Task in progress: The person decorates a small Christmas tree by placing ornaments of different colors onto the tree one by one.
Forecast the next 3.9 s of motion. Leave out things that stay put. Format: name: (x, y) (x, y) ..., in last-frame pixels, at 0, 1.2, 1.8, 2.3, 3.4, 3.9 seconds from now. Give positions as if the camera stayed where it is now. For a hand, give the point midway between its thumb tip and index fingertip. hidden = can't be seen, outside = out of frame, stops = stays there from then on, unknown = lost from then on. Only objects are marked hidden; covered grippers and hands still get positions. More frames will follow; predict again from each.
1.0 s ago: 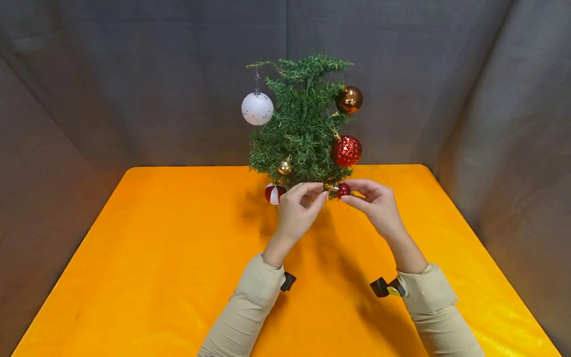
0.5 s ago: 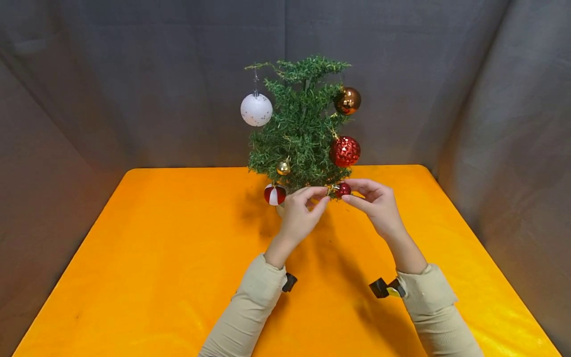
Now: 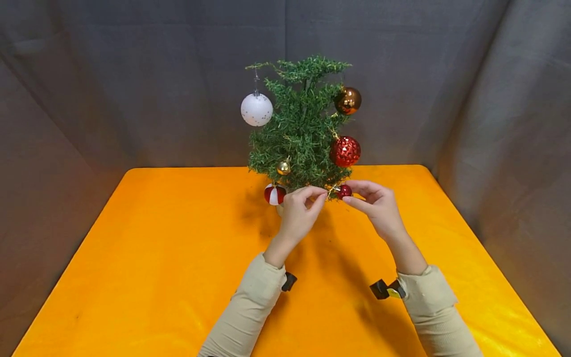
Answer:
small shiny red ball ornament: (344, 192) hidden (315, 207) (317, 200) (312, 193) (313, 197)
left hand: (326, 193) (323, 183) (322, 181) (315, 175) (310, 168) (310, 169)
right hand: (342, 191) (325, 205) (320, 192) (322, 181) (320, 170) (321, 172)

